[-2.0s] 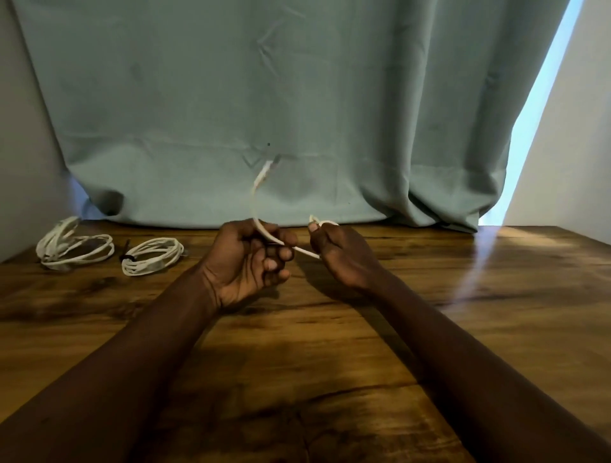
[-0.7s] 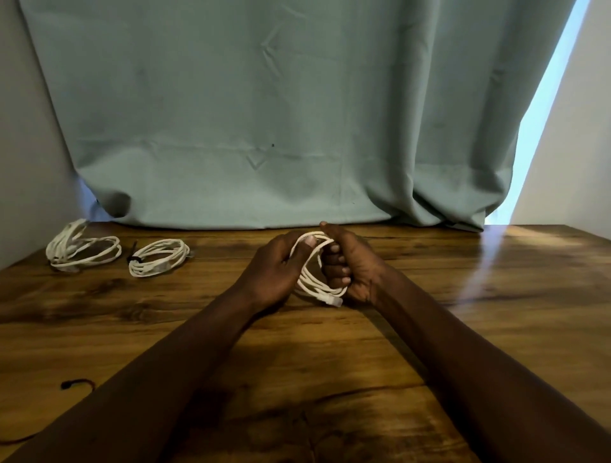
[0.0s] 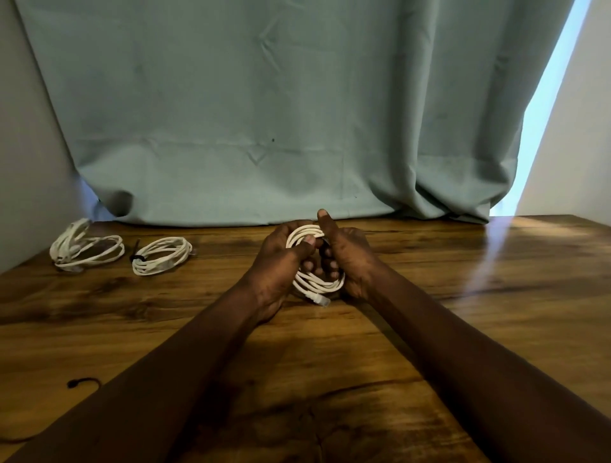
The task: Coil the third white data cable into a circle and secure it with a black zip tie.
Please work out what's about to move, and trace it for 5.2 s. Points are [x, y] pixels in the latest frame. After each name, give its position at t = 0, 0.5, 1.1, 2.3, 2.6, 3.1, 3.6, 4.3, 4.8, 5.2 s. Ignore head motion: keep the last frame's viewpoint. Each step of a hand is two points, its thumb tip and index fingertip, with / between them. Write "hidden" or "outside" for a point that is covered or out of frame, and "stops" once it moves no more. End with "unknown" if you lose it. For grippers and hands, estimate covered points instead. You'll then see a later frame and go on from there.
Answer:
white data cable: [315, 264] [301, 264] [294, 264] [218, 254] [219, 248] [213, 267] [217, 276] [207, 291] [217, 279] [242, 276]
black zip tie: [94, 381] [94, 381] [94, 381] [94, 381] [94, 381] [94, 381] [120, 373] [168, 304] [195, 264] [221, 260]
left hand: [313, 240]/[317, 226] [289, 221]/[298, 237] [291, 213]/[300, 221] [211, 209]/[222, 211] [213, 207]/[219, 220] [170, 223]/[161, 227] [116, 375]/[104, 388] [190, 278]/[191, 272] [224, 256]/[201, 238] [242, 258]/[230, 244]
right hand: [318, 211]/[316, 246] [305, 214]/[313, 248] [305, 213]/[292, 246] [215, 226]/[216, 235] [222, 213]/[218, 226] [229, 228]/[219, 251] [231, 238]/[223, 258] [214, 240]/[210, 270] [227, 228]/[212, 251] [253, 239]/[246, 254]

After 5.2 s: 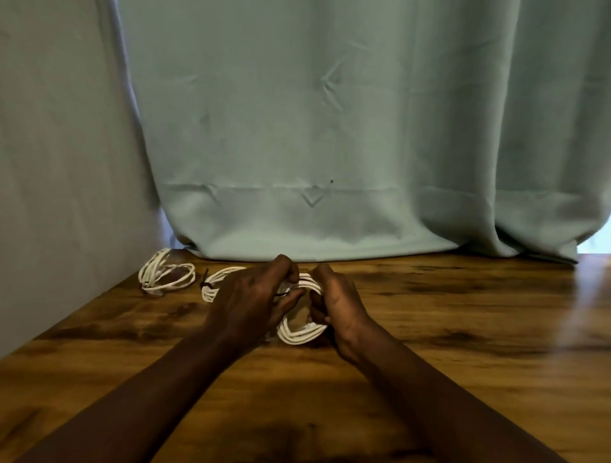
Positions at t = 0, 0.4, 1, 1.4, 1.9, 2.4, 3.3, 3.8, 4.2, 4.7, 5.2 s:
white data cable: [302, 310] [303, 311] [299, 310] [294, 317] [304, 310] [301, 308] [297, 310] [306, 283] [308, 284] [299, 314] [286, 330]
black zip tie: [283, 293] [267, 291] [270, 280] [282, 284] [291, 287] [284, 285] [279, 288] [276, 274] [276, 279] [265, 293] [260, 293]
left hand: [302, 292]/[292, 278] [307, 292]/[298, 275] [286, 271]/[278, 269] [286, 268]/[275, 258] [288, 274]/[290, 268] [283, 269]/[281, 265] [283, 270]/[280, 270] [281, 266]/[279, 265] [279, 268]/[278, 257] [272, 266]/[267, 263] [264, 263]/[258, 261]
right hand: [312, 274]/[306, 288] [308, 274]/[298, 281] [309, 272]/[301, 272] [291, 270]/[294, 278] [306, 260]/[307, 272] [297, 261]/[302, 270] [290, 261]/[299, 271] [285, 266]/[294, 269] [287, 270]/[289, 266] [281, 275]/[278, 275] [278, 282]/[272, 284]

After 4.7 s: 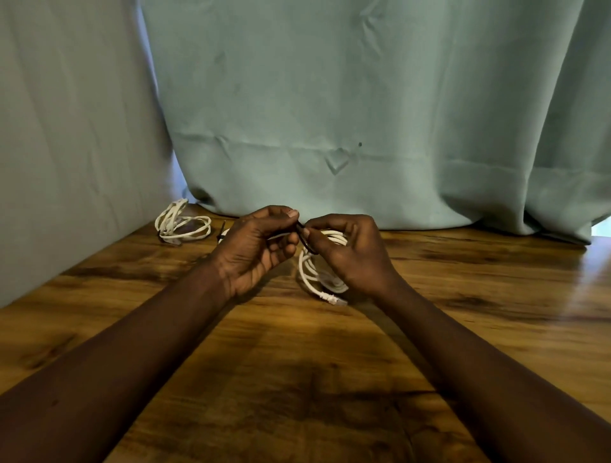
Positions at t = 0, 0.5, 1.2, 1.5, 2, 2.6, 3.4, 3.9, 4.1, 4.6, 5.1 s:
white data cable: [321, 267] [308, 281] [300, 273] [310, 281] [314, 274] [315, 280] [316, 292] [312, 287] [314, 283] [310, 277] [314, 273]
black zip tie: [304, 237] [299, 236] [290, 234] [295, 262] [299, 251] [308, 249] [307, 255] [294, 239] [296, 237] [290, 230] [299, 218]
left hand: [298, 219]/[294, 215] [289, 215]/[285, 212] [278, 214]/[275, 212] [251, 198]/[255, 207] [274, 264]/[300, 252] [291, 252]/[285, 252] [299, 248]/[298, 257] [273, 219]/[275, 225] [270, 221]/[270, 230] [270, 218]/[275, 230] [281, 221]/[295, 224]
right hand: [306, 228]/[302, 229] [302, 235]/[297, 236] [299, 225]/[298, 236] [303, 234]/[307, 240] [317, 230]/[317, 236] [309, 235]/[316, 247] [296, 246]/[300, 254] [296, 240]/[296, 246] [302, 238]/[302, 247] [299, 234]/[302, 240] [312, 222]/[312, 242]

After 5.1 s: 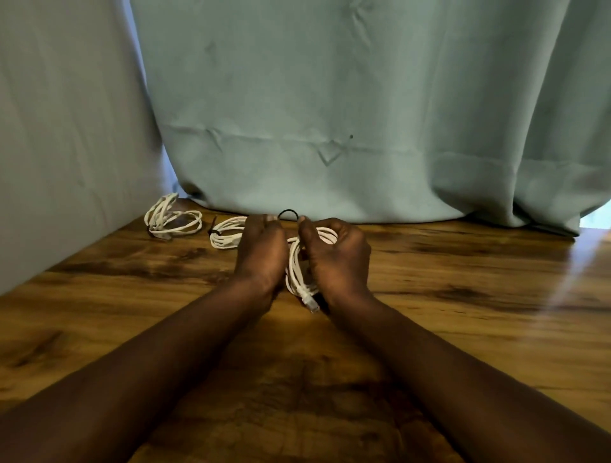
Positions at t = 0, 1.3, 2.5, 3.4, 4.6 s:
white data cable: [305, 266] [291, 266] [278, 269] [285, 276] [286, 256]
black zip tie: [289, 211] [297, 207] [295, 233] [300, 251] [283, 236]
left hand: [271, 214]/[286, 218] [282, 204]/[288, 216] [279, 192]/[285, 204] [290, 233]/[290, 233] [286, 231]/[295, 236]
right hand: [301, 215]/[303, 235] [288, 224]/[300, 230] [288, 226]/[294, 235] [293, 237]/[291, 237] [289, 232]/[284, 224]

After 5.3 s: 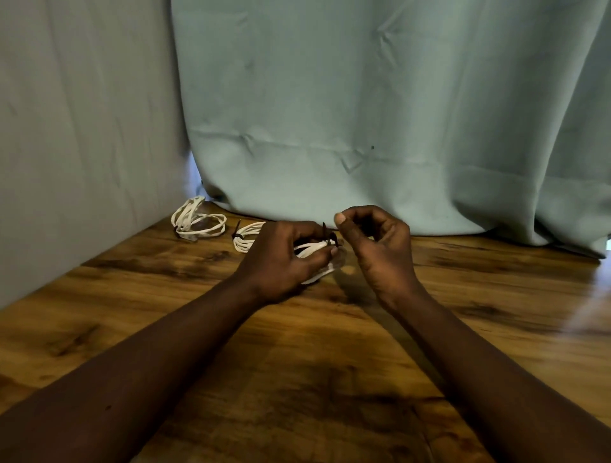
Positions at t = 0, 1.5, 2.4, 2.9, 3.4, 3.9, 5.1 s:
white data cable: [314, 260] [339, 207] [335, 200] [330, 198] [327, 206] [327, 205] [325, 209]
black zip tie: [329, 236] [331, 222] [325, 214] [324, 220] [323, 225] stops
left hand: [331, 248]/[336, 239] [318, 212]/[318, 201] [307, 213]/[318, 207] [307, 221]/[320, 214] [315, 226]/[320, 210] [314, 223]/[320, 211] [310, 231]/[320, 223]
right hand: [341, 218]/[342, 218] [339, 235]/[344, 225] [352, 222]/[344, 207] [352, 224]/[339, 215] [350, 228]/[337, 217] stops

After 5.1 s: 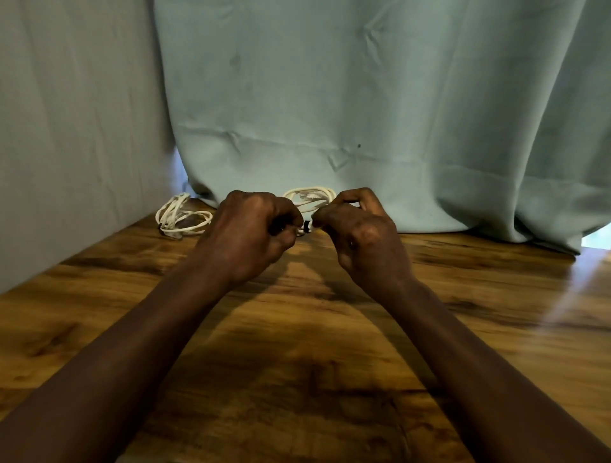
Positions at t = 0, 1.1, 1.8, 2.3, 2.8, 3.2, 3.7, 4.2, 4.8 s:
white data cable: [309, 207] [320, 207] [309, 276] [301, 282] [297, 282] [300, 278] [291, 272] [300, 257] [305, 247]
black zip tie: [306, 226] [300, 222] [297, 259] [296, 271] [288, 270] [284, 268] [285, 258] [294, 239] [297, 228]
left hand: [294, 229]/[304, 220] [291, 217]/[297, 216] [288, 247]/[293, 252] [288, 265]/[298, 263] [282, 267]/[290, 266] [281, 267]/[288, 267] [277, 258]/[276, 250] [288, 241]/[285, 229] [305, 240]/[298, 219]
right hand: [334, 228]/[319, 220] [312, 231]/[311, 227] [286, 277]/[293, 252] [272, 281]/[290, 272] [271, 312]/[290, 253] [277, 309]/[302, 260] [274, 304]/[297, 255] [281, 284]/[310, 248] [278, 270]/[315, 244]

